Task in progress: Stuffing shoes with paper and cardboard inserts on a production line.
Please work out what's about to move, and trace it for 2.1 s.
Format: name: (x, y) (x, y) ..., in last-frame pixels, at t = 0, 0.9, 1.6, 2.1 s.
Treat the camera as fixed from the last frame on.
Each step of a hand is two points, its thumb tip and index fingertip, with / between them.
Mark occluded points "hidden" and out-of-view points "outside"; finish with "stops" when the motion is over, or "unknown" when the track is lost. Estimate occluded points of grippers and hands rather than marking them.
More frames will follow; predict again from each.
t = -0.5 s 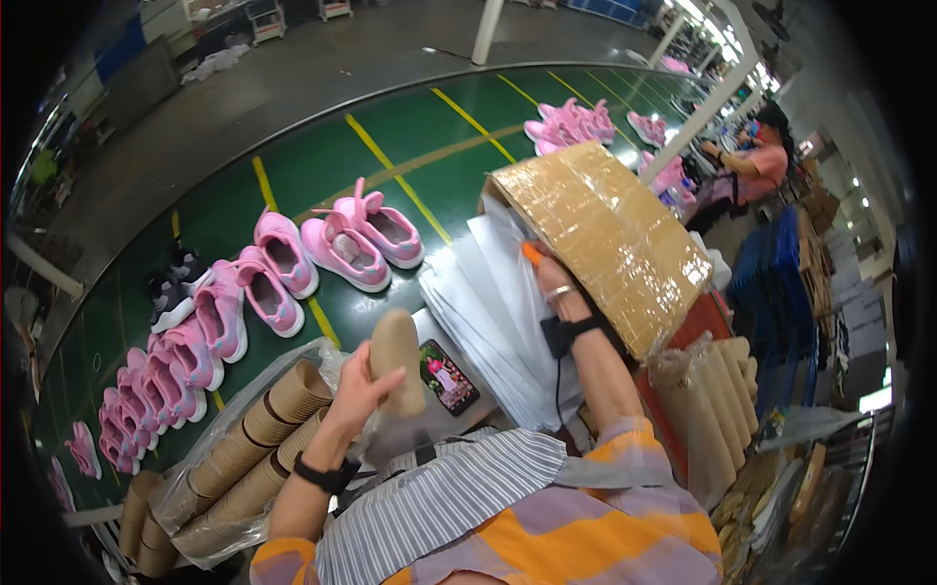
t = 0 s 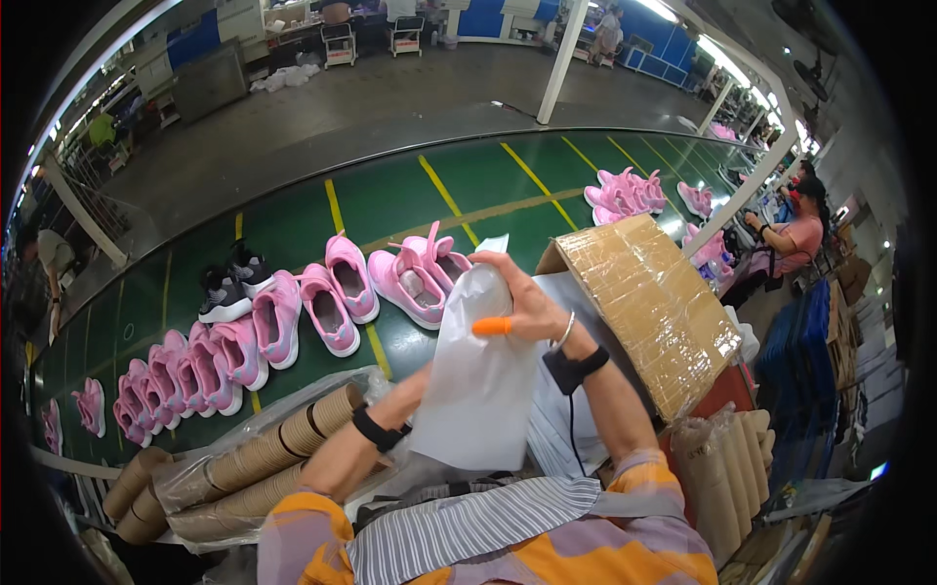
brown cardboard shoe insert: (477, 310) (497, 302) (461, 279) hidden
white tissue paper sheet: (476, 366) (497, 302) (461, 278) hidden
left hand: (475, 366)/(482, 342) (483, 301)/(480, 281) (441, 267)/(441, 260) (444, 267)/(441, 255)
right hand: (479, 318)/(472, 256) (473, 267)/(491, 237) (469, 297)/(480, 272) (450, 312)/(446, 292)

